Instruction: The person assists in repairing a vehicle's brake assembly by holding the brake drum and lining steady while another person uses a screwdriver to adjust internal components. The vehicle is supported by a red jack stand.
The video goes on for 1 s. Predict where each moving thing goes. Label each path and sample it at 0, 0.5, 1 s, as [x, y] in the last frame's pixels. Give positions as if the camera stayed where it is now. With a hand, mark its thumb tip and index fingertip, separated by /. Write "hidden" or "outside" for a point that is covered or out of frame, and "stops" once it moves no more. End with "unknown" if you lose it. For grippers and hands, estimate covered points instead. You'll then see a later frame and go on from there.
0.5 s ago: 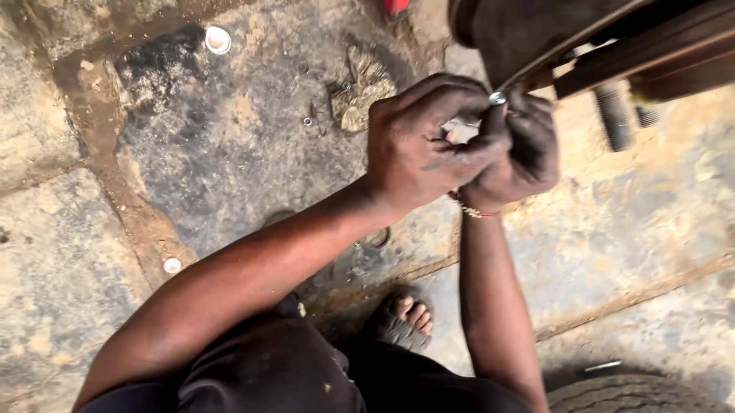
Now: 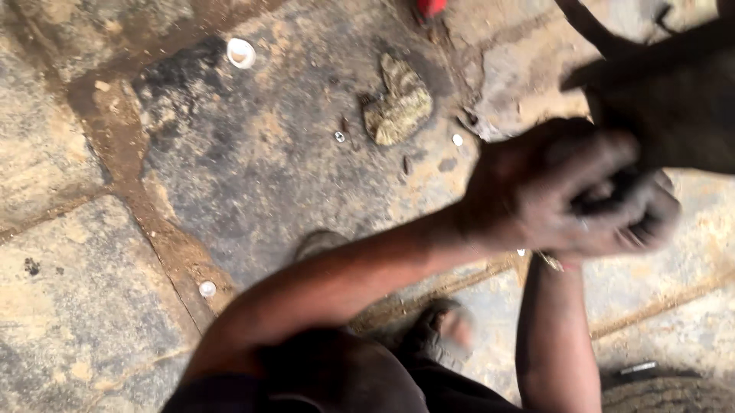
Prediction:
small silver metal pin: [527, 157] [464, 149] [421, 144]
left hand: [639, 189]/[626, 144] [621, 188]/[622, 158] [426, 148]/[422, 138]
right hand: [593, 171]/[619, 171] [621, 162]/[648, 165] [607, 136]/[653, 159]

